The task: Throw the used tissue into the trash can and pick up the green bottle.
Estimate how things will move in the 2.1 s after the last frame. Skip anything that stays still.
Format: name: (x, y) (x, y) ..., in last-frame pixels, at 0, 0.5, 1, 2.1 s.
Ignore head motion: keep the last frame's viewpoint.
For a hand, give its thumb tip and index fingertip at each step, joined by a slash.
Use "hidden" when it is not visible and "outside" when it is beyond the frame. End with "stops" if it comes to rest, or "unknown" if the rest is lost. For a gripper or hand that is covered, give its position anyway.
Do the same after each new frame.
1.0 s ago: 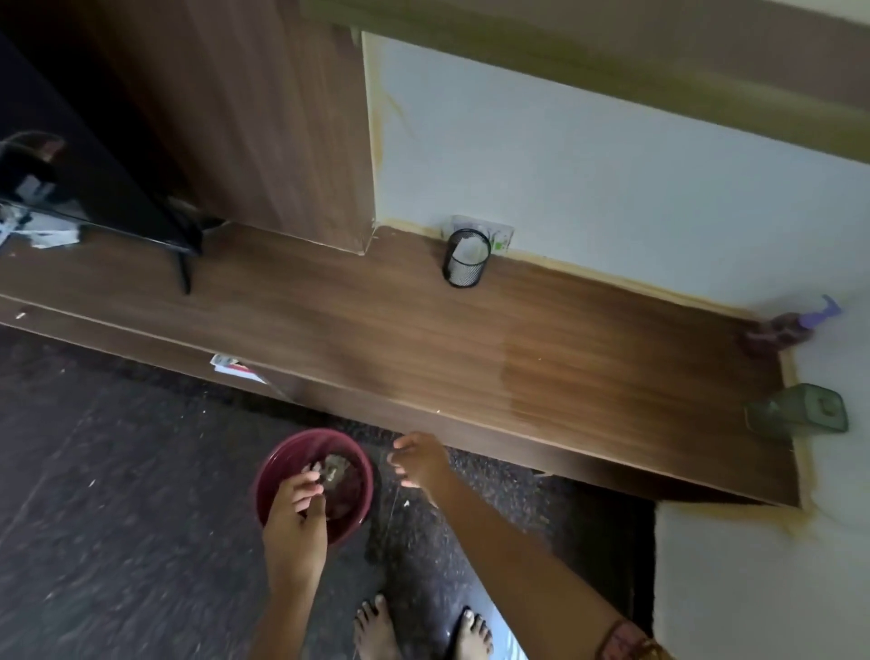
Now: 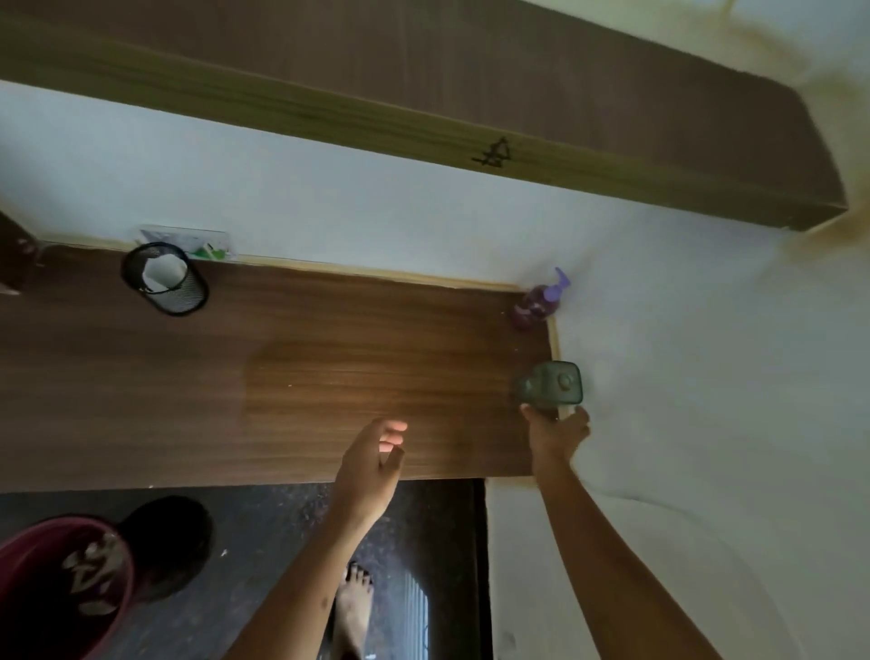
green bottle: (551, 385) (540, 385) (269, 449) (81, 571)
left hand: (397, 447)/(406, 428) (384, 442)/(396, 422) (228, 460)/(223, 435) (35, 579)/(90, 567)
right hand: (518, 406)/(573, 409) (516, 390)/(565, 385) (234, 488)/(277, 428) (54, 600)/(89, 553)

